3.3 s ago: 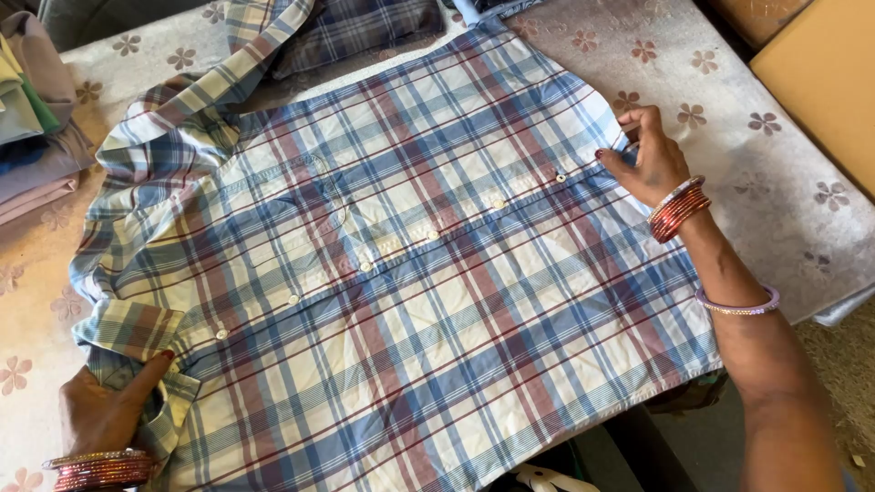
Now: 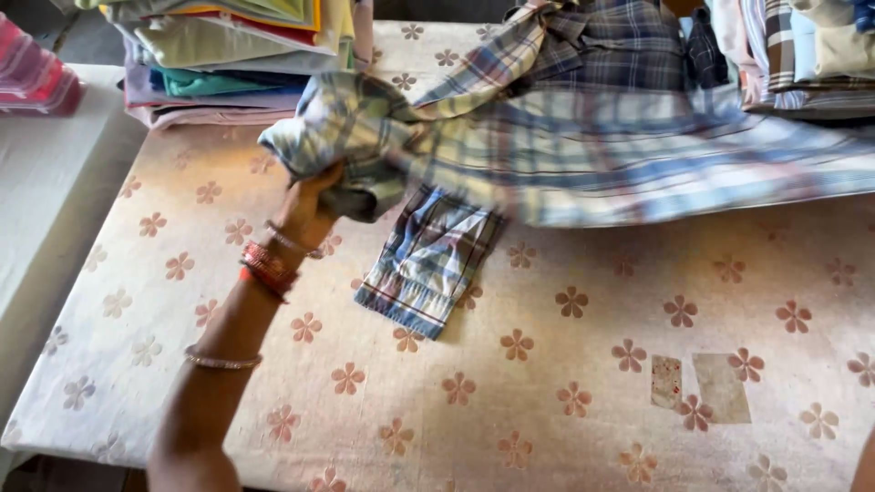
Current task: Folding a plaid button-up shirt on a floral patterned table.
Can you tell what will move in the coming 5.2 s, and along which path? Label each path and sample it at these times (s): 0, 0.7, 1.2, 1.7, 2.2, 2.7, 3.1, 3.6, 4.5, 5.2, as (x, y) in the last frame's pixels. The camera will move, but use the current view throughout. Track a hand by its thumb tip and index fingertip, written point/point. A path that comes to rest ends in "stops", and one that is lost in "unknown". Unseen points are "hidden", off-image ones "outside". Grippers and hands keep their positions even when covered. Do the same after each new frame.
blue, white and red plaid button-up shirt: (561, 153) (615, 231) (624, 57) (576, 135) (547, 167) (534, 169) (530, 168) (545, 164) (530, 163) (534, 191)
left hand: (341, 173)/(345, 148) (429, 218)/(417, 212) (374, 76)/(353, 34) (338, 171)/(339, 157) (327, 223)/(337, 211) (383, 119)/(394, 109) (528, 77)/(515, 12) (524, 45)/(512, 32) (395, 3)/(438, 19) (260, 237)/(257, 249)

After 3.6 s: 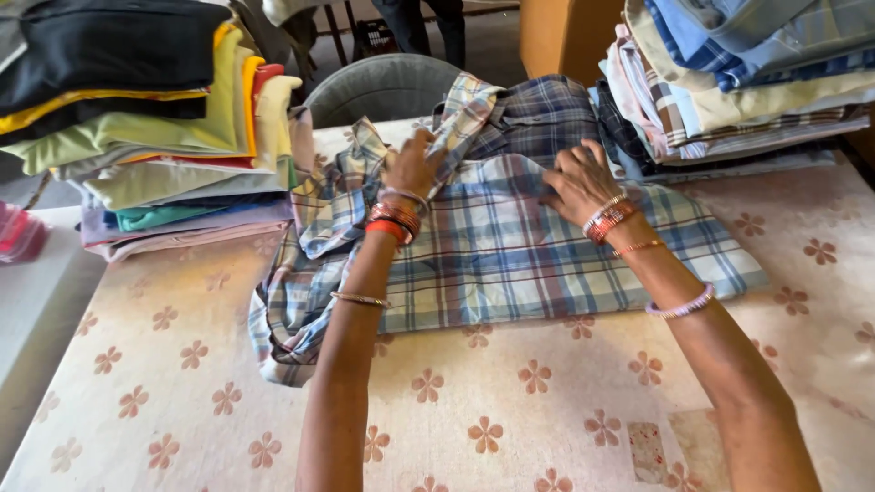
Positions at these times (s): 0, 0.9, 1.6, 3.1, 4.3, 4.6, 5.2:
blue, white and red plaid button-up shirt: (485, 246) (469, 250) (466, 284) (498, 356) (491, 353) (485, 368) (496, 362)
left hand: (443, 150)/(431, 141) (317, 139)/(361, 143) (192, 384)/(190, 397) (308, 478)/(321, 463) outside outside outside
right hand: (545, 203)/(547, 182) (580, 267)/(591, 257) (680, 314)/(679, 307) outside/(758, 485) outside outside outside

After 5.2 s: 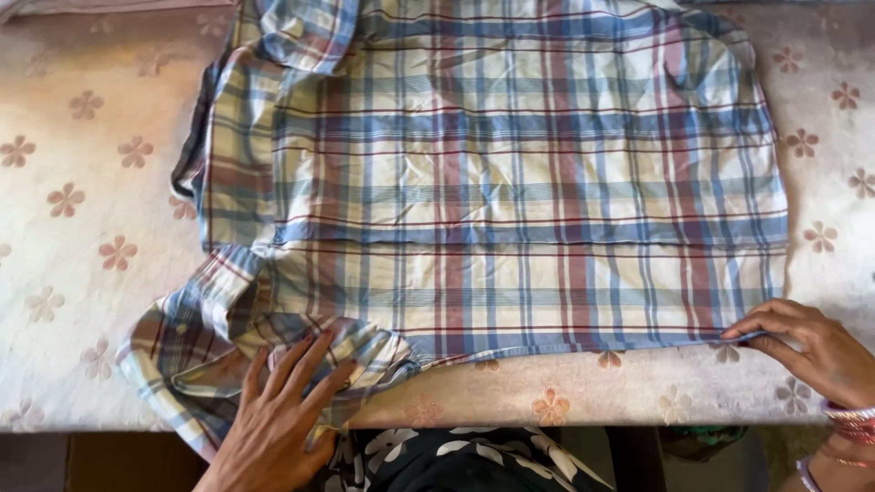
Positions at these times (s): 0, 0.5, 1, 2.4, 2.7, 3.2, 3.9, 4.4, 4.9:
left hand: (336, 436)/(352, 357) (253, 356)/(268, 315) (190, 411)/(157, 394) (349, 245)/(362, 228) (344, 262)/(360, 241) (445, 170)/(443, 132) (351, 243)/(326, 174) (307, 207)/(271, 166) (322, 52)/(326, 30)
right hand: (745, 346)/(729, 335) (731, 328)/(716, 308) (591, 231)/(581, 176) (642, 254)/(641, 240) (648, 261)/(642, 244) (531, 207)/(529, 156) (591, 228)/(584, 176) (716, 205)/(752, 160) (501, 174)/(488, 129)

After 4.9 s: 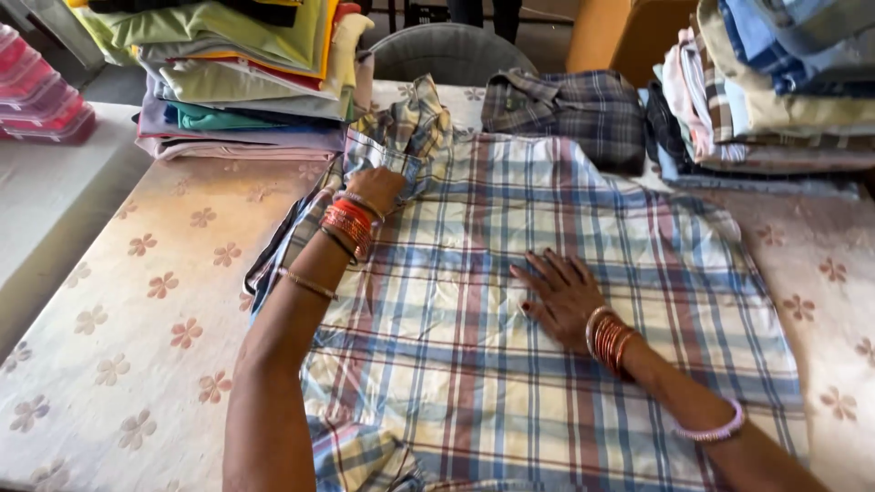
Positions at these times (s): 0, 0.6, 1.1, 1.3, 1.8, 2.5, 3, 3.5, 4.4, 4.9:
blue, white and red plaid button-up shirt: (520, 307) (501, 296) (501, 296) (506, 299) (515, 309) (517, 302) (517, 293) (517, 291) (526, 305) (522, 300)
left hand: (392, 194)/(398, 181) (365, 110)/(370, 104) (339, 163)/(320, 166) (326, 152)/(321, 152) (338, 154)/(339, 140) (469, 199)/(457, 188) (463, 197)/(459, 187) (462, 190)/(455, 182) stops
right hand: (524, 305)/(516, 266) (527, 308)/(519, 268) (523, 313)/(514, 274) (523, 313)/(514, 274) (526, 313)/(516, 272) (741, 191)/(748, 194) (704, 188)/(714, 182) (669, 190)/(676, 165) (689, 163)/(692, 152) (580, 197)/(584, 193)

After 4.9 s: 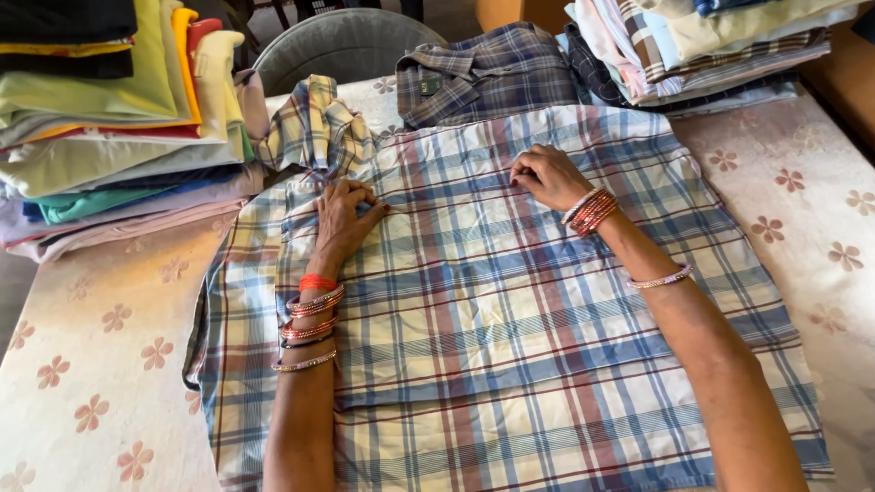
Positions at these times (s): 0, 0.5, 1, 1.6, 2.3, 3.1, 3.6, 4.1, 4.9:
blue, white and red plaid button-up shirt: (485, 303) (488, 302) (493, 304) (474, 304) (477, 301) (476, 294) (470, 293) (475, 296) (482, 315)
left hand: (391, 209)/(377, 205) (387, 202)/(375, 204) (388, 198)/(371, 206) (359, 194)/(328, 181) (271, 181)/(263, 178) (340, 220)/(331, 210) (333, 220)/(327, 215) (326, 213)/(323, 209) (317, 219)/(274, 200)
right hand: (513, 181)/(517, 176) (514, 182)/(519, 178) (518, 177)/(523, 172) (439, 243)/(429, 197) (439, 244)/(430, 200) (437, 239)/(431, 196) (438, 241)/(429, 198) (437, 242)/(429, 198) (401, 241)/(414, 195)

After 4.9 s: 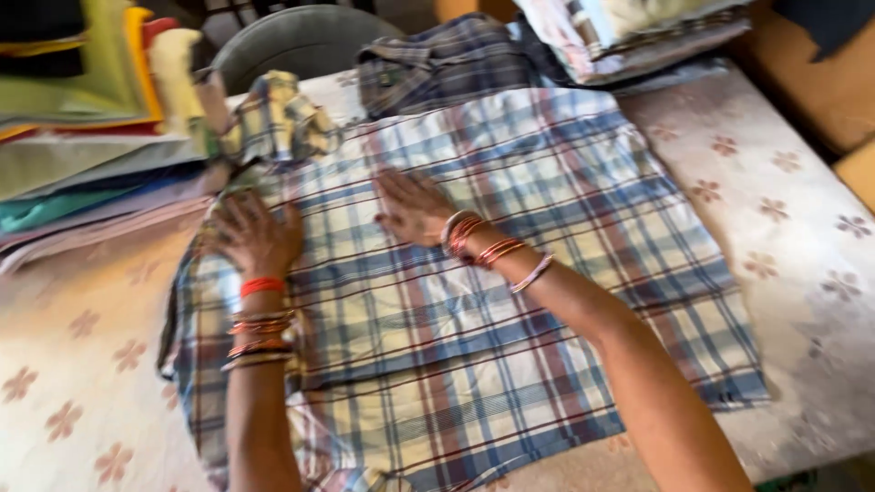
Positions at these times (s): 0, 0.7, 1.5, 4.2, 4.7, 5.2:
blue, white and red plaid button-up shirt: (458, 287) (440, 287) (454, 286) (454, 264) stops
left hand: (290, 205)/(245, 189) (266, 211)/(234, 196) (288, 269)/(262, 238) (231, 386)/(207, 343) (422, 336)/(404, 286) (301, 407)/(276, 357)
right hand: (374, 218)/(384, 174) (613, 138)/(634, 109) (631, 198)/(645, 166) unknown

